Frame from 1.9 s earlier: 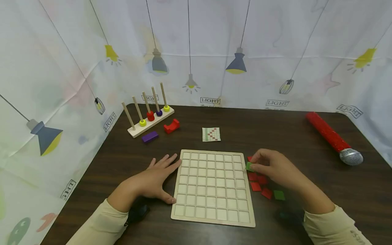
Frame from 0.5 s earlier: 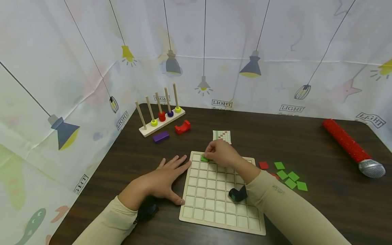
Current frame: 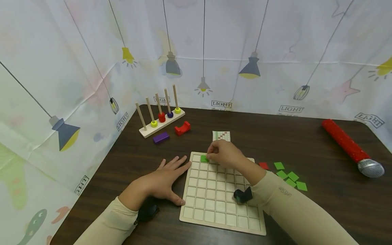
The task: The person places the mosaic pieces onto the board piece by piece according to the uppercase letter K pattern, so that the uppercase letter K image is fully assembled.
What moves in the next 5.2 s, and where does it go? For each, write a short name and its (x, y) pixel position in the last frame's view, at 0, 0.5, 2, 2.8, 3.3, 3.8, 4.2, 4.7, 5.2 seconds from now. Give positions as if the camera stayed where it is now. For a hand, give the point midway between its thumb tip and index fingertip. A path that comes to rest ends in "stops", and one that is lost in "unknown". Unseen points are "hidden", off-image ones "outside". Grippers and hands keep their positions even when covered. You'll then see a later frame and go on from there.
green square mosaic tile: (279, 166) hidden (281, 166) (249, 159) (211, 162) (204, 165) stops
right hand: (214, 155) (240, 156) (284, 164) (253, 157) (218, 160) (210, 161) (209, 163) (209, 164) (222, 164)

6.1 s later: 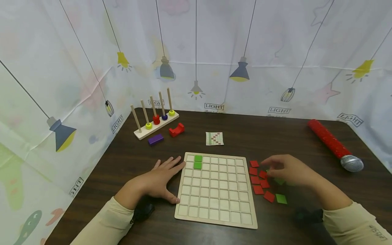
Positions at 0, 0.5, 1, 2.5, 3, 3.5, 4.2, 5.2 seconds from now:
green square mosaic tile: (271, 172) (271, 172) (272, 173) (197, 172) stops
right hand: (268, 167) (273, 170) (276, 171) (205, 168) (204, 170) (215, 167) (256, 168) (284, 180)

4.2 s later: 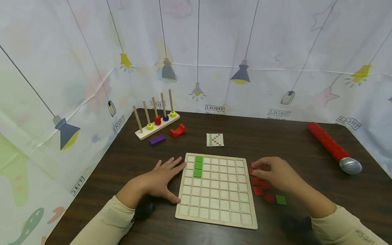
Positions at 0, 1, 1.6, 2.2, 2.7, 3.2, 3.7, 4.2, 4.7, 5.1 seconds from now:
green square mosaic tile: hidden (279, 182) (268, 173) (239, 172) (205, 180) (196, 182) stops
right hand: (256, 169) (283, 181) (274, 171) (245, 169) (213, 176) (204, 178) (204, 179) (216, 178) (243, 172) (266, 168)

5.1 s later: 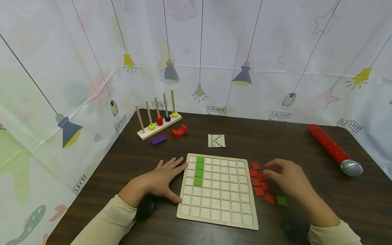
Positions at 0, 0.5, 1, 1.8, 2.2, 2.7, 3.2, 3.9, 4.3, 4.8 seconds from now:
green square mosaic tile: (282, 175) (282, 175) (282, 175) (277, 173) (262, 173) (230, 181) (205, 189) (197, 191) stops
right hand: (268, 169) (287, 170) (289, 174) (284, 170) (269, 170) (237, 177) (213, 184) (205, 186) stops

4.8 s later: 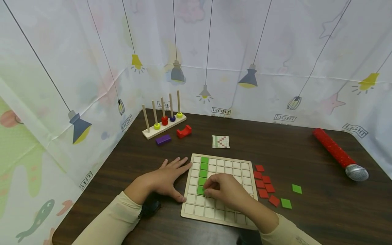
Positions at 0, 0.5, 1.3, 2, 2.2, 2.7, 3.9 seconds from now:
green square mosaic tile: (286, 203) (286, 203) (286, 203) (287, 200) (285, 199) (280, 188) (201, 197)
right hand: (211, 189) (233, 188) (284, 193) (293, 199) (291, 197) (287, 186) (212, 194)

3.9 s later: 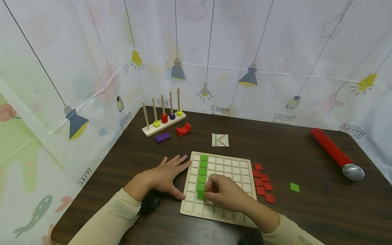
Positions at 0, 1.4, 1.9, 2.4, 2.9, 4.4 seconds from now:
green square mosaic tile: (295, 187) (295, 187) (295, 187) (295, 187) (295, 186) (280, 183)
right hand: (212, 191) (230, 191) (257, 184) (283, 183) (298, 183) (285, 182)

